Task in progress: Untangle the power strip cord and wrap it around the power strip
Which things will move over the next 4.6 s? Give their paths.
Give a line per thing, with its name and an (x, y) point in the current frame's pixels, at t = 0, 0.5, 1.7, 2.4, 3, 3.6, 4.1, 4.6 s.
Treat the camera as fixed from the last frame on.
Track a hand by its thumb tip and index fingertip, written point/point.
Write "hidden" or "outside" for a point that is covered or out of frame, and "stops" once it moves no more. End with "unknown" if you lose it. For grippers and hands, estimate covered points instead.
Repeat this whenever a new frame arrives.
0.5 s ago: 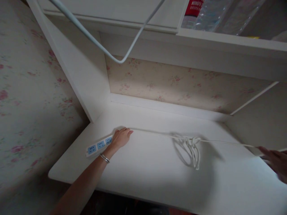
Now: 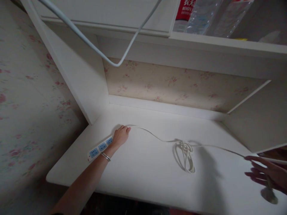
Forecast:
white power strip with blue sockets and cord: (105, 145) (105, 146) (110, 145) (110, 144) (111, 143) (108, 146) (112, 146) (112, 146)
left hand: (129, 128)/(128, 131) (127, 131)/(129, 129) (135, 135)/(137, 131) (136, 137)/(138, 138) (135, 137)/(135, 139) (131, 134)/(131, 135) (133, 135)/(132, 137) (134, 136)/(134, 135)

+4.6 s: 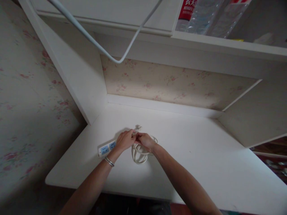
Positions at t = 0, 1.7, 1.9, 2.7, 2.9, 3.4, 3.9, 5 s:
white power strip with blue sockets and cord: (113, 146) (115, 142) stops
left hand: (135, 135)/(135, 134) (139, 139)/(138, 140) (141, 142)/(139, 141) (136, 141)/(134, 141) (136, 138)/(134, 139) (137, 134)/(135, 136) (134, 133)/(135, 136) (138, 135)/(135, 137)
right hand: (137, 138)/(133, 139) (148, 142)/(150, 146) (154, 142)/(153, 143) (175, 147)/(174, 149) (190, 150)/(187, 152) (182, 200)/(166, 182) (138, 138)/(140, 143) (145, 138)/(143, 137)

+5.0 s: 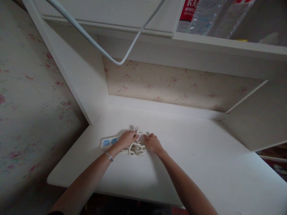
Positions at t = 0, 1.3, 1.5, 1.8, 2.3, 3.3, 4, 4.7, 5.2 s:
white power strip with blue sockets and cord: (115, 141) (115, 138) (115, 138) (117, 138) (121, 138) (121, 137) (120, 139) stops
left hand: (139, 136)/(136, 138) (140, 141)/(137, 143) (140, 142)/(136, 143) (140, 143)/(137, 145) (147, 148)/(147, 145) (148, 148)/(148, 147) (147, 144)/(147, 143) (142, 140)/(141, 144) (141, 141)/(142, 144)
right hand: (146, 140)/(144, 138) (141, 143)/(138, 138) (143, 144)/(141, 141) (149, 147)/(148, 147) (149, 147)/(147, 145) (152, 144)/(152, 140) (148, 141)/(145, 148) (157, 134)/(153, 139) (166, 132)/(164, 135)

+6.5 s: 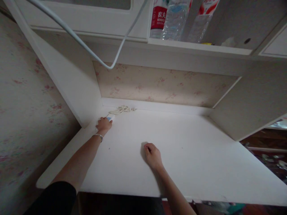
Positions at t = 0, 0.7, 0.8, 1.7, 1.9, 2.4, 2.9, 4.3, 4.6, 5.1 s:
left hand: (112, 121)/(108, 120) (141, 136)/(143, 135) (141, 135)/(142, 134) (138, 134)/(140, 136) (139, 134)/(140, 137) stops
right hand: (147, 147)/(144, 147) (138, 139)/(135, 138) unknown

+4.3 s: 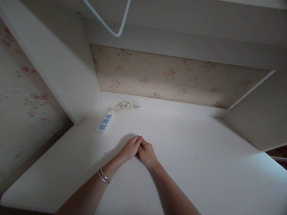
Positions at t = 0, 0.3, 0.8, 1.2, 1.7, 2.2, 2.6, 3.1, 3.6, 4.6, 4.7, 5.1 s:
white power strip with blue sockets and cord: (106, 121) (106, 121) (106, 121) (106, 121) (107, 120) (108, 116) (103, 125) (100, 132) (100, 132) (101, 131) stops
left hand: (142, 137)/(143, 143) (142, 137)/(144, 143) (142, 137)/(144, 142) (140, 133)/(141, 134) (129, 110)/(129, 107) (126, 109)/(127, 105) (133, 118)/(134, 116) (139, 134)/(140, 130) (140, 136)/(137, 139) (138, 133)/(139, 130) (137, 133)/(139, 129) (136, 131)/(138, 128)
right hand: (138, 144)/(134, 144) (138, 143)/(134, 145) (138, 144)/(134, 145) (138, 143)/(134, 145) (138, 140)/(134, 141) (137, 140)/(134, 141) (140, 137)/(136, 139) (147, 139)/(146, 137) (146, 137)/(145, 142) (153, 135)/(151, 130) (150, 136)/(149, 130) (149, 136)/(149, 131)

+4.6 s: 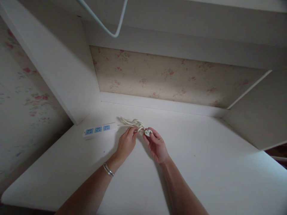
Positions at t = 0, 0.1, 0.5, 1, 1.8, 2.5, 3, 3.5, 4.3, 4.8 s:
right hand: (151, 134)/(150, 129) (149, 135)/(147, 129) (148, 135)/(147, 130) (143, 137)/(143, 131) (148, 133)/(149, 129) (149, 133)/(150, 129) (148, 135)/(148, 130) (146, 135)/(146, 129) (142, 138)/(141, 133) (141, 138)/(140, 133)

